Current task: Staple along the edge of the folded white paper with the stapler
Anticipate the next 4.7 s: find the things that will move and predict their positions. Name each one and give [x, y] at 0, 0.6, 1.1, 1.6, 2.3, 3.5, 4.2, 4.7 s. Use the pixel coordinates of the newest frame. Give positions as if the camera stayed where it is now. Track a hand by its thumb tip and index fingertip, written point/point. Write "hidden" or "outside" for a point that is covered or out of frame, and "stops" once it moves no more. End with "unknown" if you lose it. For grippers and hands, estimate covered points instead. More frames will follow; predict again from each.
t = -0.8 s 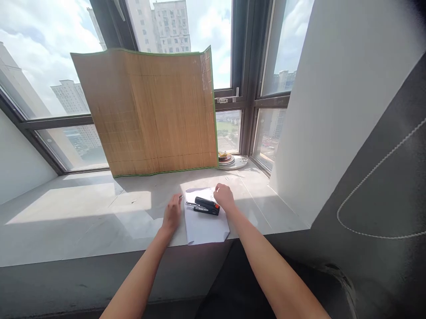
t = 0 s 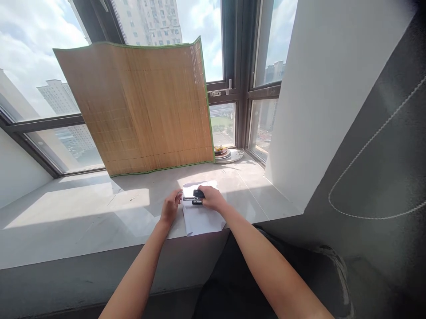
black stapler: [199, 197] [199, 200] [199, 200] [205, 194] [192, 203] [206, 193] [229, 191] [227, 189]
left hand: [180, 194]/[183, 193] [190, 200]/[191, 201] [193, 203]/[194, 203] [190, 201]/[194, 198] [190, 203]/[189, 197] [184, 196]/[184, 194] [187, 200]/[188, 197] [205, 201]/[209, 198]
right hand: [203, 200]/[200, 196] [203, 202]/[200, 198] [202, 201]/[200, 199] [208, 194]/[202, 190] [193, 203]/[187, 201] [211, 196]/[205, 188] [234, 194]/[224, 184] [220, 189]/[218, 185]

